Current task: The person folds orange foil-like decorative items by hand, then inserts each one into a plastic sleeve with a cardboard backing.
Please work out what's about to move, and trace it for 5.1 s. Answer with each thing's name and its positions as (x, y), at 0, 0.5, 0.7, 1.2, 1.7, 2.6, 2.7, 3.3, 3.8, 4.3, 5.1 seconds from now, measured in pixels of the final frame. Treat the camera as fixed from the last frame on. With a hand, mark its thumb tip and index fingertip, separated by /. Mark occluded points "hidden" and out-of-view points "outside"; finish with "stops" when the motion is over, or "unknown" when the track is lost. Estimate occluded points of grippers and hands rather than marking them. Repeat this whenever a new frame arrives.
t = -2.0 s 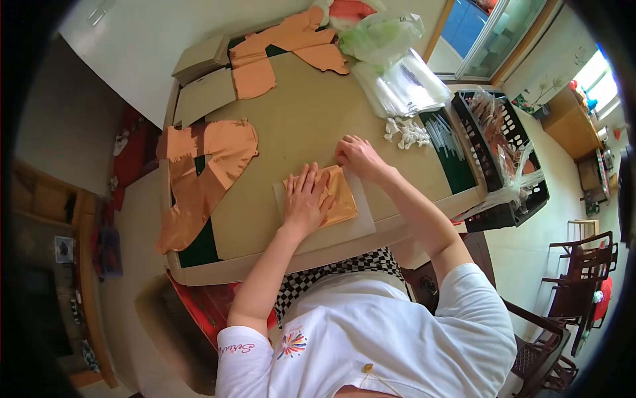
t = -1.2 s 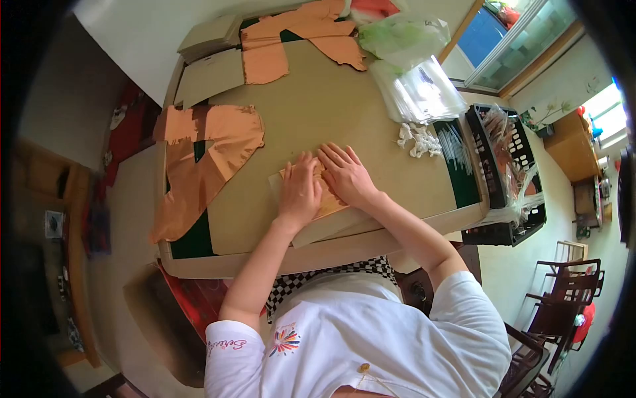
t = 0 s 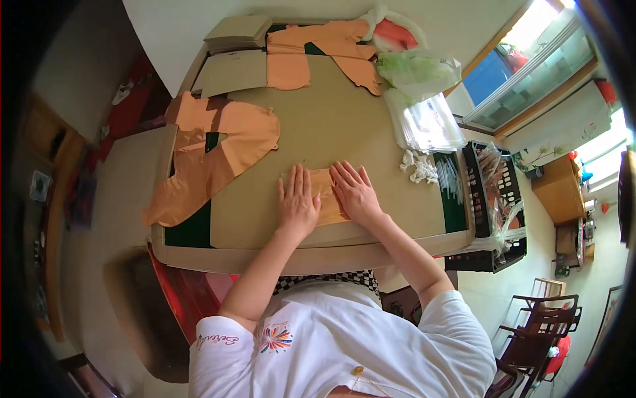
folded orange foil balloon: (322, 196) (325, 196) (328, 196) (329, 197) (329, 201) (326, 205) (326, 205) (330, 207) (330, 206) (330, 204) (337, 203)
cardboard backing card: (326, 205) (326, 205) (331, 204) (361, 210) (343, 168) (330, 204) stops
left hand: (317, 195)/(304, 169) (315, 197)/(302, 171) (315, 197)/(302, 171) (318, 197)/(302, 171) (317, 201)/(307, 174) (312, 205)/(300, 180) (309, 197)/(300, 175) (299, 185)/(291, 169) (304, 187)/(294, 167) (305, 199)/(295, 173) (331, 205)/(330, 178)
right hand: (337, 188)/(334, 169) (342, 184)/(346, 161) (360, 181)/(359, 164) (399, 179)/(400, 177) (386, 149)/(380, 146) (333, 195)/(336, 173) (337, 195)/(338, 173) (336, 195)/(335, 173) (334, 196)/(332, 174) (329, 204)/(323, 182) (356, 191)/(350, 179)

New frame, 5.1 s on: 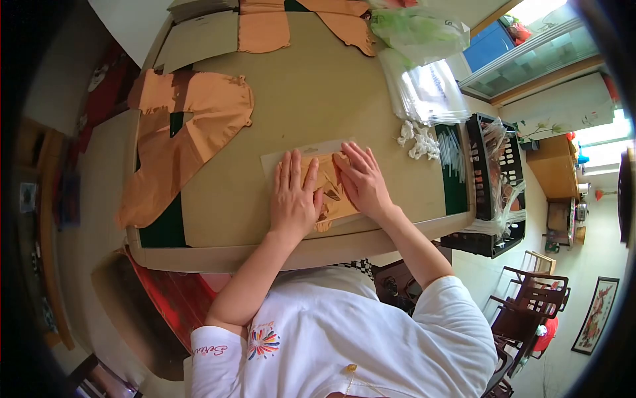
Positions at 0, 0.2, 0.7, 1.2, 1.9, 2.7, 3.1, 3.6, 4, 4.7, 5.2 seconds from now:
clear plastic sleeve with printed text: hidden hidden hidden hidden hidden (423, 88) (422, 98) (320, 111) (311, 117) stops
left hand: (317, 189)/(315, 157) (322, 191)/(320, 159) (321, 190)/(302, 155) (320, 195)/(295, 159) (316, 196)/(291, 160) unknown
right hand: (346, 172)/(339, 158) (352, 170)/(350, 153) (326, 185)/(319, 159) (329, 181)/(336, 150) (425, 100)/(431, 100) (429, 99)/(432, 98) (441, 116)/(443, 117) (358, 139)/(354, 134) (380, 152)/(380, 152) (376, 188)/(372, 181) (350, 183)/(353, 189)

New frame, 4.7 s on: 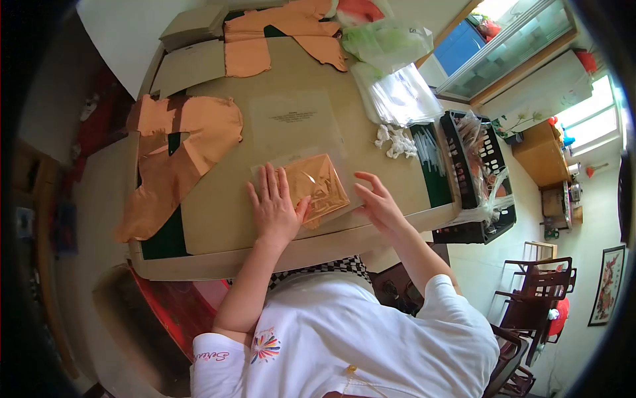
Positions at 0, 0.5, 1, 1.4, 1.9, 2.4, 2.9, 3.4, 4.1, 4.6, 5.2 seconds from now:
folded orange foil balloon: (313, 189) (312, 192) (318, 188) (316, 183) (315, 177) (311, 176) stops
cardboard backing card: (306, 191) (306, 190) (311, 185) (309, 180) stops
left hand: (305, 197)/(279, 168) (279, 165)/(278, 153) (273, 157)/(274, 153) (272, 159)/(271, 156) (276, 165)/(280, 157) (265, 156)/(266, 140) (270, 194)/(273, 181) (276, 195)/(279, 183) (271, 196)/(272, 178) (277, 199)/(280, 184) (281, 200)/(284, 185)
right hand: (358, 185)/(355, 181) (334, 185)/(338, 190) (344, 185)/(346, 191) (341, 182)/(342, 187) (341, 168)/(344, 166) (328, 189)/(323, 165) (308, 179)/(294, 160) (306, 180)/(287, 166) (302, 169)/(289, 157) (307, 170)/(287, 163) (293, 174)/(277, 163)

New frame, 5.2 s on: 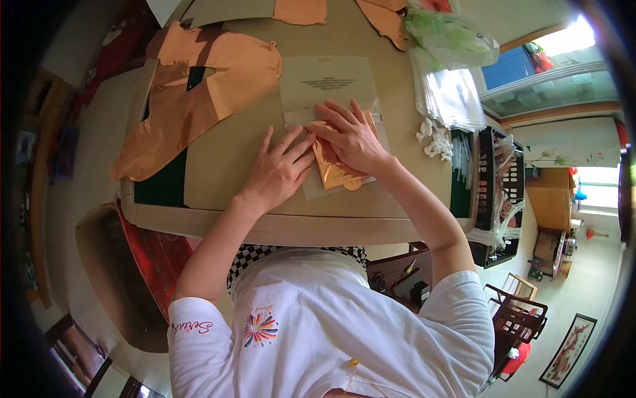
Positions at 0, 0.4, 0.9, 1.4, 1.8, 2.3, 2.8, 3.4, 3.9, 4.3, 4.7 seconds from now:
left hand: (305, 169)/(313, 153) (315, 172)/(317, 154) (317, 178)/(316, 156) (317, 176)/(316, 157) (310, 169)/(317, 149) (298, 163)/(307, 142) (303, 162)/(308, 142) (324, 170)/(310, 146) stops
right hand: (325, 143)/(311, 127) (329, 143)/(311, 126) (330, 156)/(316, 136) (319, 143)/(308, 125) (334, 173)/(326, 155) (330, 172)/(318, 154) (341, 208)/(323, 191) (321, 159)/(316, 131) (363, 141)/(362, 116) (365, 159)/(366, 135) (395, 190)/(393, 167)

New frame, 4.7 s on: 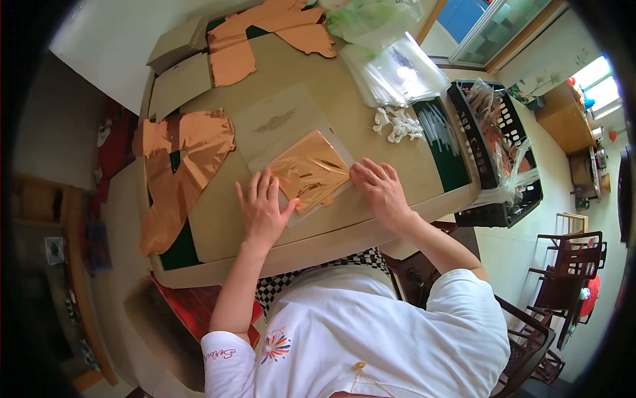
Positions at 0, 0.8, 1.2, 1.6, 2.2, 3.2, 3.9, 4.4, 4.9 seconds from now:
left hand: (295, 201)/(276, 180) (315, 194)/(307, 166) (322, 199)/(309, 162) (326, 204)/(312, 162) (306, 192)/(309, 163) (305, 191)/(309, 162) (304, 190)/(308, 161) (302, 188)/(306, 160) (301, 186)/(305, 159)
right hand: (367, 190)/(355, 171) (332, 173)/(327, 151) (356, 201)/(341, 191) (357, 202)/(338, 191) (364, 213)/(339, 208) (334, 187)/(322, 177) (342, 203)/(322, 196) (326, 187)/(315, 175) (315, 200)/(308, 181)

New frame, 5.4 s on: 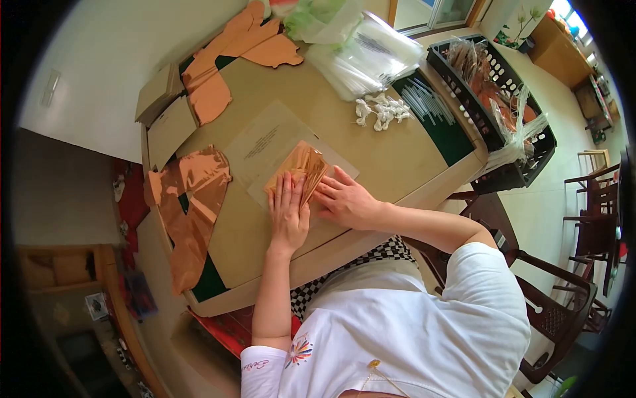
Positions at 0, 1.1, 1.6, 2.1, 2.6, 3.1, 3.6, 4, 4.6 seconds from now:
right hand: (320, 214)/(311, 189) (332, 184)/(323, 173) (317, 204)/(305, 191) (318, 201)/(303, 193) (356, 207)/(333, 207) (354, 208)/(329, 210) (329, 194)/(313, 184) (323, 214)/(306, 197) (334, 213)/(320, 197)

